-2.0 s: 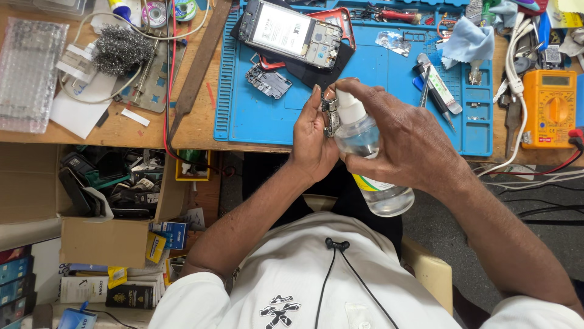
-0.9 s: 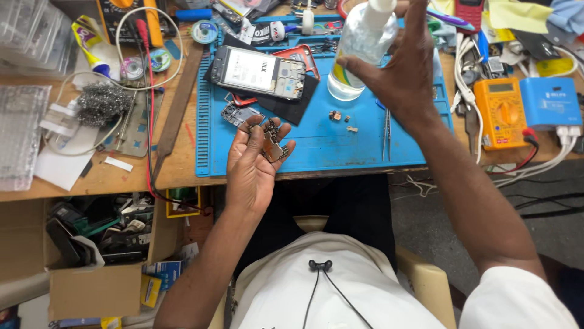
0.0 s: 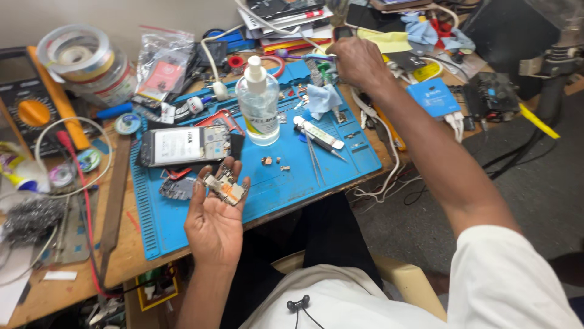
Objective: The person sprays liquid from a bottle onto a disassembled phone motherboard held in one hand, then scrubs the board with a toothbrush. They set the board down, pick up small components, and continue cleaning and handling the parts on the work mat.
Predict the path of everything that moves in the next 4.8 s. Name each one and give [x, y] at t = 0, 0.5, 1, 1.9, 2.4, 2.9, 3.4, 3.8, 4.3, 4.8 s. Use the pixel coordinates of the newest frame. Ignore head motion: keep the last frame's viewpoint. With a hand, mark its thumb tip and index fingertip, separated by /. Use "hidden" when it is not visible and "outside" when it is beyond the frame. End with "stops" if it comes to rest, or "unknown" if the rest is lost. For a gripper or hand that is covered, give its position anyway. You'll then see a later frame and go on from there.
phone motherboard: [226, 188] [237, 182] [245, 185] [243, 186] [246, 190] [245, 190] [249, 186] [244, 185] [237, 182] [234, 181]
purple and teal toothbrush: [327, 57] [309, 109] [288, 172] [261, 173] [244, 181] [235, 187] [238, 176] [239, 179] [251, 176] [243, 181]
left hand: [195, 185]/[208, 168] [203, 179]/[223, 160] [214, 178]/[237, 162] [202, 182]/[237, 162] [203, 185]/[241, 162] [199, 185]/[242, 162] [194, 181]/[241, 158] [190, 185]/[235, 160] [225, 179]/[227, 160] [224, 178]/[227, 158]
right hand: [334, 52]/[321, 44] [375, 84]/[364, 77] [317, 182]/[290, 167] [295, 186]/[265, 167] [279, 189]/[247, 174] [277, 190]/[238, 176] [278, 188]/[244, 171] [277, 192]/[244, 176] [290, 186]/[258, 170] [280, 188]/[246, 171]

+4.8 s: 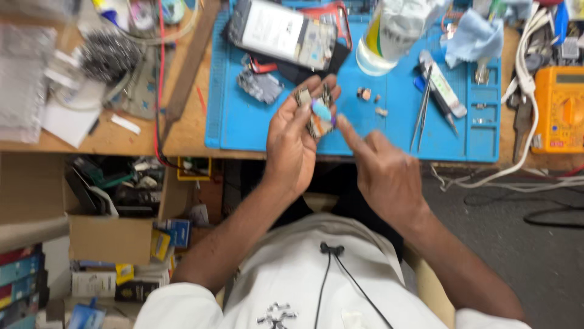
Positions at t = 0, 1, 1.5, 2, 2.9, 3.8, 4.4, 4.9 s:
phone motherboard: [317, 112] [322, 116] [333, 109] [332, 118] [331, 117] [321, 112] [314, 111] [304, 108]
purple and teal toothbrush: [337, 121] [347, 114] [339, 122] [346, 107] [341, 102] [349, 101] [336, 119] [372, 115]
left hand: [309, 105]/[319, 82] [312, 103]/[320, 81] [332, 118]/[335, 80] [332, 126]/[336, 85] [331, 120]/[335, 86] [316, 118]/[318, 78] [317, 117]/[318, 74] [267, 82]/[295, 86]
right hand: [365, 143]/[340, 108] [366, 145]/[350, 111] [367, 142]/[342, 112] [370, 133]/[349, 101] [366, 130]/[344, 100] [367, 132]/[351, 101] [364, 134]/[341, 102] [375, 135]/[375, 102]

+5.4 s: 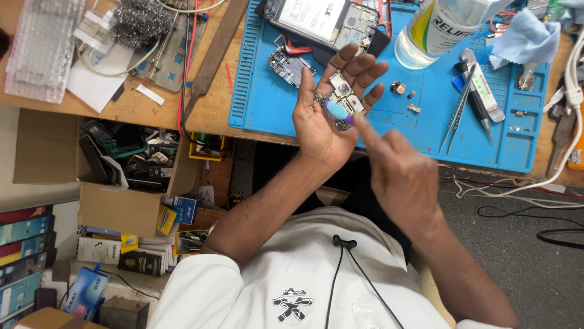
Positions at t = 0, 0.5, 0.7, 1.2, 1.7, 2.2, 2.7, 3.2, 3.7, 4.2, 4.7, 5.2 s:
phone motherboard: [341, 100] [344, 102] [345, 103] [341, 104] [338, 100] [329, 100] [326, 99] [334, 104] [335, 108] [327, 102] [319, 97] [356, 91]
purple and teal toothbrush: [352, 121] [337, 121] [337, 121] [353, 103] [355, 105] [350, 108] [337, 119] [332, 116] [338, 105] [349, 124] [350, 141] [406, 86]
left hand: [301, 64]/[355, 53] [298, 72]/[355, 71] [304, 73]/[356, 74] [302, 69]/[357, 70] [297, 62]/[358, 61] [290, 65]/[345, 60] [290, 67]/[344, 63] [297, 69]/[350, 65] [303, 72]/[362, 65] [296, 64]/[353, 57] [285, 61]/[340, 54] [292, 69]/[347, 66]
right hand: [375, 148]/[360, 116] [369, 144]/[345, 113] [367, 141]/[345, 106] [373, 135]/[359, 105] [379, 137]/[361, 103] [377, 141]/[358, 106] [366, 147]/[345, 113] [363, 144]/[342, 111] [370, 134]/[347, 99] [370, 147]/[354, 112] [373, 167]/[354, 131] [379, 98]/[379, 91]

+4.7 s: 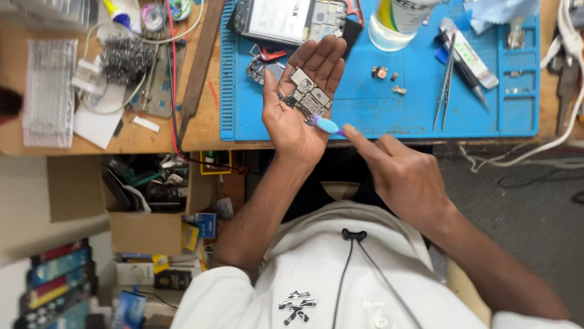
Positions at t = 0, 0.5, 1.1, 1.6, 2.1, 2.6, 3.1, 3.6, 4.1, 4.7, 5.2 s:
phone motherboard: [306, 95] [340, 83] [332, 103] [332, 101] [335, 90] [327, 92] [316, 90] [316, 96] [323, 100] [323, 103] [322, 106]
purple and teal toothbrush: [344, 133] [389, 69] [357, 90] [338, 111] [333, 103] [342, 108] [344, 114] [340, 117] [323, 117] [326, 112] [337, 97]
left hand: [266, 66]/[317, 49] [274, 73]/[327, 59] [281, 77]/[333, 47] [270, 78]/[338, 45] [264, 72]/[339, 45] [249, 75]/[324, 43] [252, 79]/[325, 46] [257, 82]/[328, 52] [256, 81]/[329, 50] [258, 81]/[330, 51] [262, 80]/[330, 53]
right hand: [372, 155]/[346, 123] [364, 85]/[363, 78] [382, 117]/[361, 88] [366, 132]/[341, 102] [370, 134]/[341, 101] [375, 133]/[347, 101] [371, 136]/[343, 102] [365, 140]/[340, 105] [354, 131]/[326, 104] [361, 130]/[327, 103] [373, 121]/[340, 89]

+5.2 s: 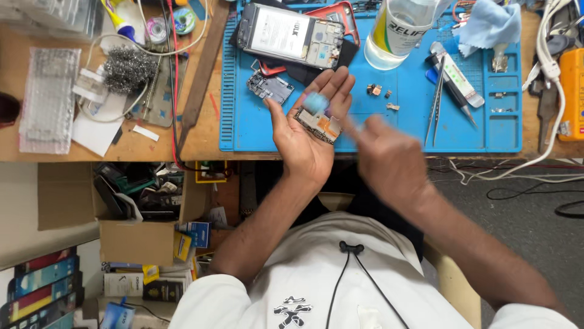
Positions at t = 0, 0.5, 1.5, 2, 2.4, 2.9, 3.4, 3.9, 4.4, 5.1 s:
phone motherboard: [318, 122] [325, 122] [324, 107] [329, 120] [336, 126] [336, 124] [331, 122] [337, 124] [338, 123] [342, 134]
purple and teal toothbrush: [333, 114] [344, 111] [425, 109] [372, 114] [357, 123] [368, 118] [379, 114] [353, 101] [386, 92] [409, 112]
left hand: [261, 96]/[327, 72] [270, 92]/[333, 72] [330, 111]/[326, 87] [335, 115]/[347, 106] [339, 124]/[352, 110] [341, 122]/[352, 109] [340, 120]/[354, 105] [338, 117]/[352, 104] [339, 117]/[353, 101] [352, 130]/[357, 126]
right hand: [367, 138]/[336, 107] [367, 136]/[349, 105] [421, 121]/[416, 103] [392, 131]/[368, 111] [390, 134]/[355, 118] [396, 136]/[359, 113] [411, 134]/[373, 109] [375, 117]/[352, 96] [408, 108]/[378, 84] [383, 115]/[383, 107]

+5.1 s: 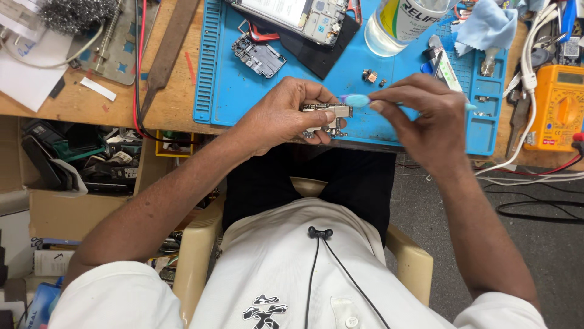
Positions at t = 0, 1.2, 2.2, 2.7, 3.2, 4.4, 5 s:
phone motherboard: [325, 118] [324, 104] [318, 95] [310, 99] [310, 99] [310, 99] hidden
purple and teal toothbrush: [394, 103] [395, 106] [407, 108] [435, 102] [464, 86] [430, 105] [462, 82]
small metallic phone component: hidden hidden hidden [403, 101] [400, 94] [381, 122] [365, 108]
left hand: [336, 115]/[340, 111] [330, 99]/[335, 95] [314, 97]/[320, 72] [393, 117]/[396, 97] [389, 98]/[395, 97] [380, 116]/[381, 128] [358, 104]/[359, 112]
right hand: [368, 103]/[370, 95] [386, 103]/[387, 98] [395, 107]/[391, 97] [410, 104]/[406, 110] [432, 92]/[428, 75] [412, 119]/[414, 109] [443, 84]/[447, 78]

